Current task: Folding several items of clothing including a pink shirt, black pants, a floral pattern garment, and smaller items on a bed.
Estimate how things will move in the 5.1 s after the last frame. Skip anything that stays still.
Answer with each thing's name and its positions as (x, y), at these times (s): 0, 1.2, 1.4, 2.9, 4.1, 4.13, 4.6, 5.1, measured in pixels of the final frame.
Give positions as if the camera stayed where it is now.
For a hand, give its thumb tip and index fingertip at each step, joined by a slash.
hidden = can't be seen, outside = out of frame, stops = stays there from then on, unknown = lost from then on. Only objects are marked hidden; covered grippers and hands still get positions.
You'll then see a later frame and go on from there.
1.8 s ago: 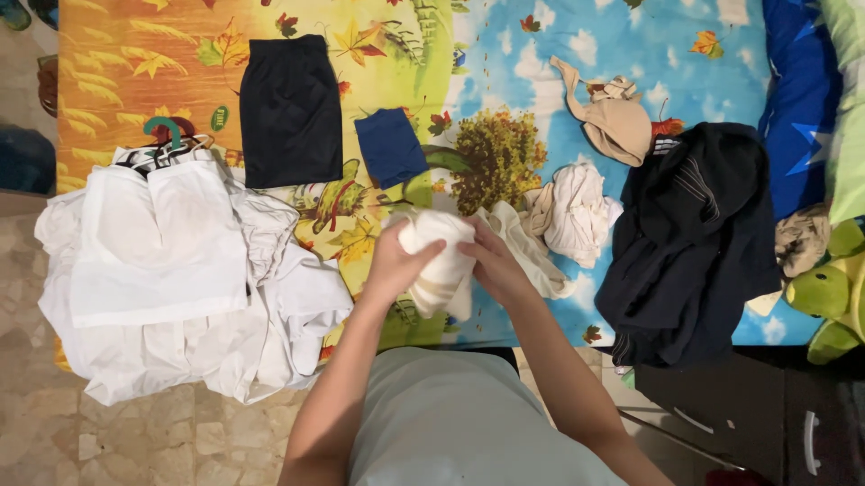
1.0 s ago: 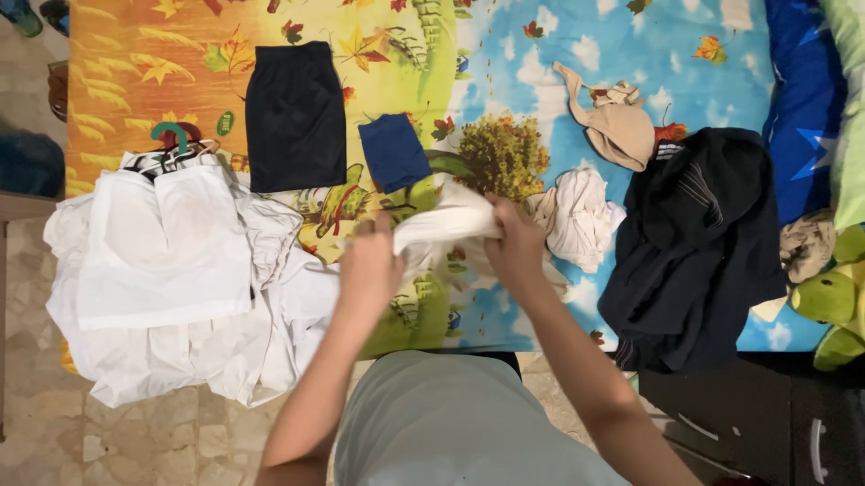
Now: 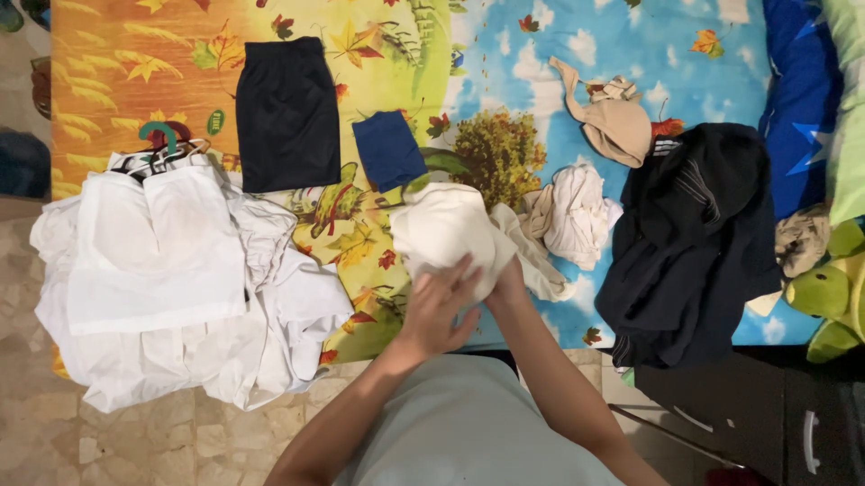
white padded bra: (446, 236) (418, 217) (422, 226) (429, 155) (435, 142) stops
beige bra: (615, 126) (615, 126) (615, 126) (615, 126) (430, 211) (426, 214) (387, 229) (378, 243)
left hand: (463, 295)/(463, 256) (382, 219)/(407, 215) (384, 227)/(395, 230) (405, 169)/(386, 163) (440, 230)/(406, 195) (437, 232)/(403, 200) (387, 247)/(350, 208) (352, 232)/(300, 162)
right hand: (494, 236)/(479, 224) (412, 317)/(422, 236) (400, 289)/(409, 232) (535, 161)/(568, 136) (463, 228)/(450, 216) (462, 228)/(449, 214) (420, 239)/(414, 234) (440, 235)/(432, 209)

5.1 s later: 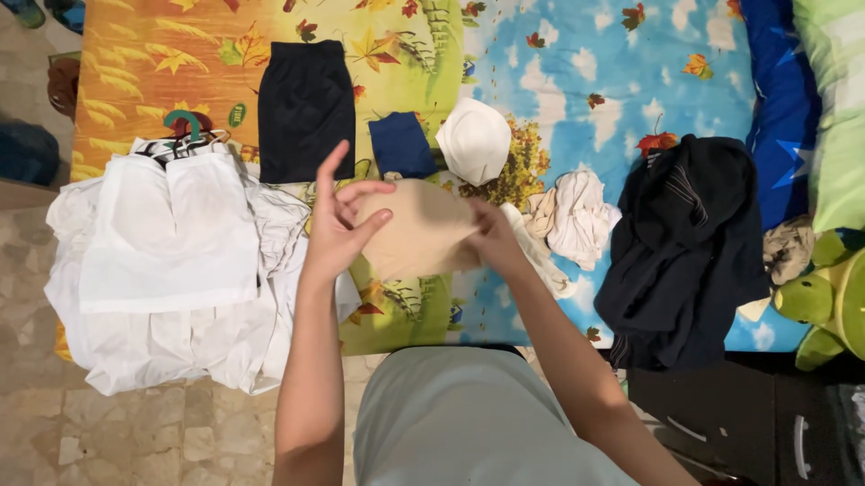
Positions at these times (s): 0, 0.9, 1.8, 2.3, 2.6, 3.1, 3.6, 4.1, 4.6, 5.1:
beige bra: (416, 229) (404, 266) (393, 229) (360, 231) (379, 226) stops
off-white underwear: (538, 259) (538, 259) (538, 259) (502, 245) (483, 252) (440, 268) (439, 266) (485, 258) (494, 265) (505, 272)
left hand: (393, 216)/(348, 146) (375, 254)/(377, 175) (369, 224)/(366, 220) (341, 244)/(333, 257) (406, 262)/(400, 261) (456, 288)/(436, 271) (437, 293)/(423, 287) (493, 266)/(494, 269) (499, 272)/(507, 286) (476, 274)/(487, 268)
right hand: (465, 231)/(459, 206) (457, 303)/(427, 199) (404, 267)/(412, 240) (493, 269)/(517, 245) (464, 292)/(466, 270) (463, 293)/(464, 285) (462, 283)/(470, 289) (501, 271)/(501, 266) (510, 281)/(511, 269) (518, 286)/(510, 286)

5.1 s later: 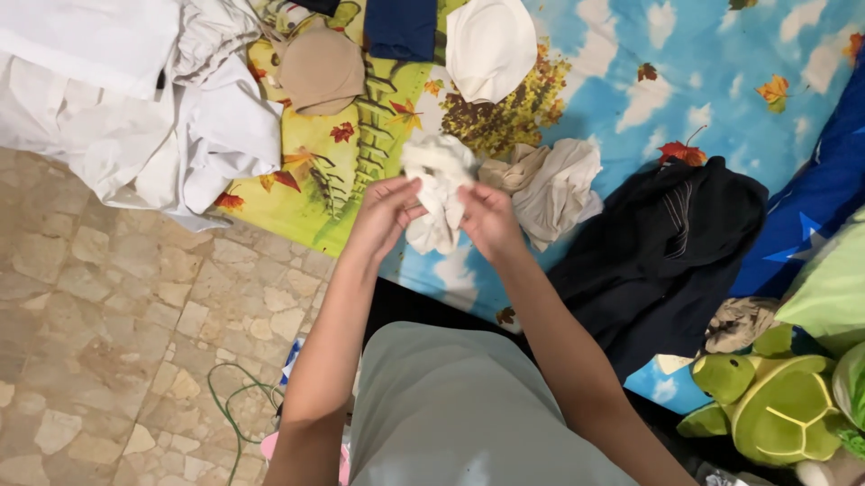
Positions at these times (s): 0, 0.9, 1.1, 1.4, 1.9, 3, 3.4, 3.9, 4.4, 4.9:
off-white underwear: (437, 189) (434, 210) (439, 170) (444, 217) (426, 115) (445, 132) (435, 204) (436, 105) (436, 177) (439, 186)
left hand: (412, 179)/(427, 179) (387, 216)/(365, 202) (367, 165)/(359, 152) (387, 216)/(367, 184) (358, 148)/(340, 141) (329, 113)/(318, 106) (355, 163)/(347, 152) (347, 190)/(354, 175) (402, 172)/(403, 165) (429, 170)/(426, 166)
right hand: (455, 217)/(447, 213) (479, 196)/(489, 187) (505, 160)/(517, 145) (492, 207)/(503, 207) (535, 161)/(534, 153) (597, 125)/(602, 120) (521, 181)/(523, 172) (522, 193)/(521, 186) (466, 151)/(471, 148) (473, 146)/(472, 146)

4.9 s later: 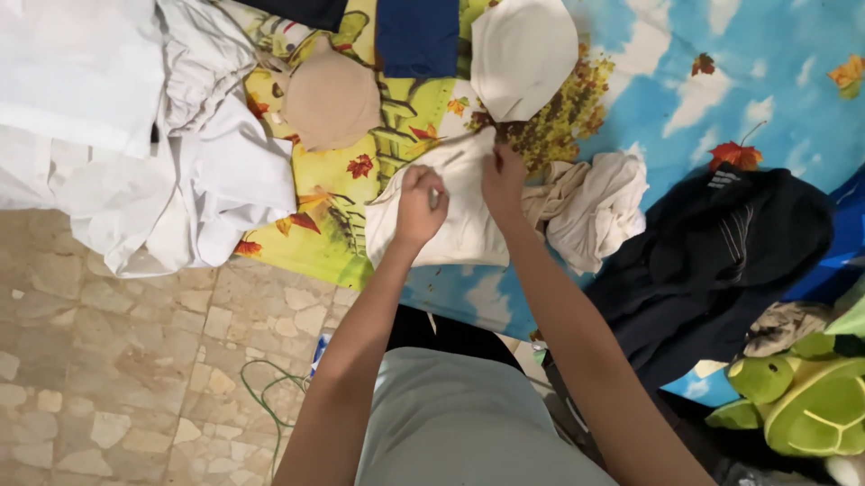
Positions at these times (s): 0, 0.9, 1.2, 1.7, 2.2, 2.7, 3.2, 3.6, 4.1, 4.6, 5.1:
off-white underwear: (453, 209) (450, 181) (447, 172) (448, 154) (442, 187) (455, 188) (447, 200) (456, 203) (466, 195) (467, 195) (458, 220)
left hand: (441, 191)/(438, 188) (429, 115)/(430, 111) (409, 172)/(384, 145) (380, 163)/(358, 152) (379, 234)/(375, 230) (349, 201)/(349, 185) (379, 236)/(363, 218) (442, 153)/(440, 155) (460, 107)/(443, 110) (461, 131)/(458, 120) (438, 268)/(440, 245)
right hand: (487, 155)/(487, 155) (498, 132)/(480, 126) (494, 178)/(498, 169) (523, 184)/(545, 169) (513, 247)/(517, 241) (558, 206)/(552, 203) (499, 229)/(504, 229) (490, 153)/(490, 164) (498, 140)/(513, 143) (508, 150)/(519, 142) (496, 259)/(511, 247)

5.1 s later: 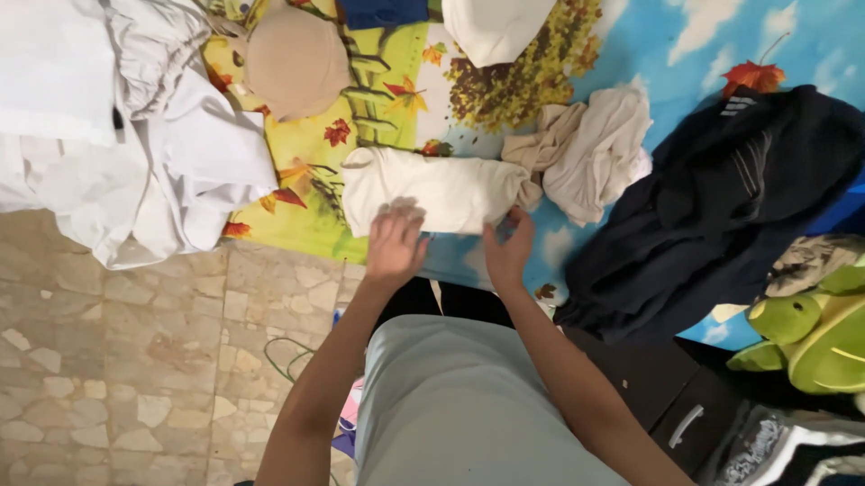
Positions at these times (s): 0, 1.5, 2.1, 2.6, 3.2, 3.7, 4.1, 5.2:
off-white underwear: (438, 190) (375, 207) (367, 176) (386, 36) (384, 25) (410, 5) stops
beige underwear: (542, 140) (542, 140) (542, 140) (542, 140) (542, 140) (542, 140) (629, 199) (522, 240)
pale pinkish-white garment: (600, 153) (600, 153) (600, 153) (600, 153) (600, 153) (600, 153) (655, 220) (630, 222)
left hand: (425, 243)/(423, 218) (364, 205)/(362, 202) (345, 189)/(332, 170) (390, 109)/(368, 82) (376, 93)/(360, 93) (453, 151)/(448, 145) (559, 230)/(560, 212) (403, 159)/(414, 157)
right hand: (485, 225)/(499, 210) (382, 236)/(385, 216) (397, 162)/(423, 134) (397, 21)/outside (380, 57)/(388, 3) (546, 171)/(586, 144) (619, 238)/(648, 226) (524, 282)/(522, 273)

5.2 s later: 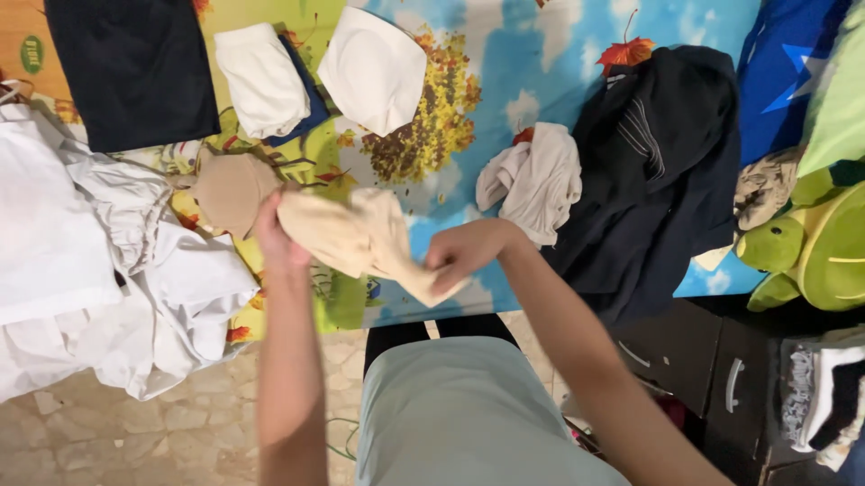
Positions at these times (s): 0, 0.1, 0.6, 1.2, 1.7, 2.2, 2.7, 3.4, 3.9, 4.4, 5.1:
beige underwear: (358, 236) (375, 238) (331, 195) (283, 239) (254, 184) (252, 209) (310, 330) (321, 260) (325, 270) (346, 229) (387, 220)
left hand: (288, 204)/(298, 199) (304, 244)/(307, 232) (314, 243)/(317, 223) (296, 254)/(287, 243) (245, 256)/(245, 226) (237, 246)/(210, 241) (242, 274)/(223, 273) (267, 276)/(261, 268) (253, 237)/(245, 222) (310, 272)/(308, 263) (389, 188)/(384, 182)
right hand: (441, 276)/(443, 268) (437, 251)/(440, 244) (408, 224)/(386, 183) (338, 254)/(339, 232) (424, 213)/(415, 210) (420, 233)/(416, 225) (455, 223)/(456, 217) (436, 230)/(438, 221) (434, 196)/(428, 173) (438, 244)/(430, 236) (414, 225)/(422, 217)

